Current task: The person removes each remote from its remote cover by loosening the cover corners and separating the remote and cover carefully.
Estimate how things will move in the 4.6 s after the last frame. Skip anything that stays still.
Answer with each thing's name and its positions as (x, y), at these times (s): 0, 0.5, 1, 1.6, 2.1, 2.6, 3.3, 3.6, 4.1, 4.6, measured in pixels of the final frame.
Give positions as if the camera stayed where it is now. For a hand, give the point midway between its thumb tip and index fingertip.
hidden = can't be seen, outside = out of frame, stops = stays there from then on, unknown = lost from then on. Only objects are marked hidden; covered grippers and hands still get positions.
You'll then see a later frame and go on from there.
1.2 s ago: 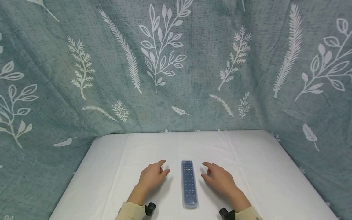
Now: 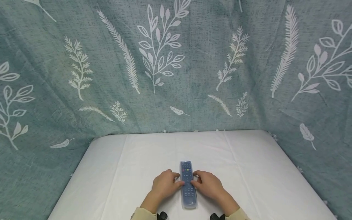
black remote control: (188, 183) (188, 183) (188, 183) (187, 175) (188, 168) (187, 166) stops
translucent pale blue silicone remote cover: (188, 185) (188, 185) (188, 184) (187, 175) (188, 169) (187, 167) stops
left hand: (186, 176) (188, 177) (187, 176) (186, 169) (186, 163) (186, 161) (187, 163) (187, 162) (183, 161) (185, 160)
right hand: (195, 176) (195, 176) (195, 175) (195, 167) (196, 162) (195, 160) (194, 162) stops

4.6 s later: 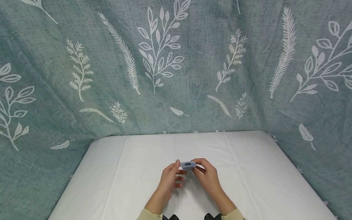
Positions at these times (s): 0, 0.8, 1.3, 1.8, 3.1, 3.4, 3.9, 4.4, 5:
black remote control: (188, 166) (188, 171) stops
translucent pale blue silicone remote cover: (188, 166) (188, 172) stops
right hand: (195, 164) (195, 168) (197, 163) (198, 157) (191, 153) stops

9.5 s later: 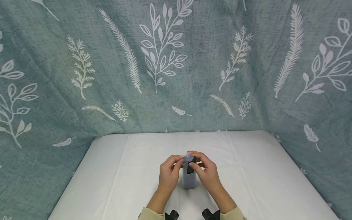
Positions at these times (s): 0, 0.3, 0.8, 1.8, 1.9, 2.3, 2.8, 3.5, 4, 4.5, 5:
left hand: (189, 157) (188, 157) (187, 156) (184, 155) (184, 155) (185, 158) (183, 159) (187, 163) (188, 166) stops
right hand: (193, 157) (193, 158) (193, 158) (193, 158) (193, 158) (194, 161) (193, 163) (195, 163) (198, 164) stops

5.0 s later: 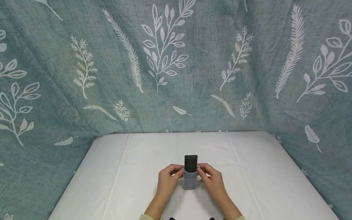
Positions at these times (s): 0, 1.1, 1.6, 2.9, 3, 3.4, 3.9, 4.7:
left hand: (189, 166) (188, 164) (187, 165) (187, 170) (187, 170) (187, 171) (187, 172) (187, 174)

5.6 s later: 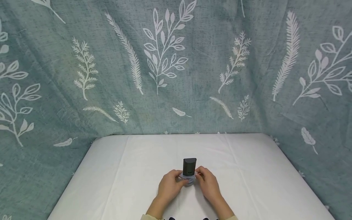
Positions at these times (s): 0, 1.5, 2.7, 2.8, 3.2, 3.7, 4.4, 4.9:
translucent pale blue silicone remote cover: (188, 180) (176, 165) (178, 166) (179, 166) (179, 168) (177, 168) stops
left hand: (191, 174) (180, 166) (184, 168) (184, 169) (187, 168) (181, 163) (183, 162) (181, 164)
right hand: (198, 171) (199, 166) (207, 162) stops

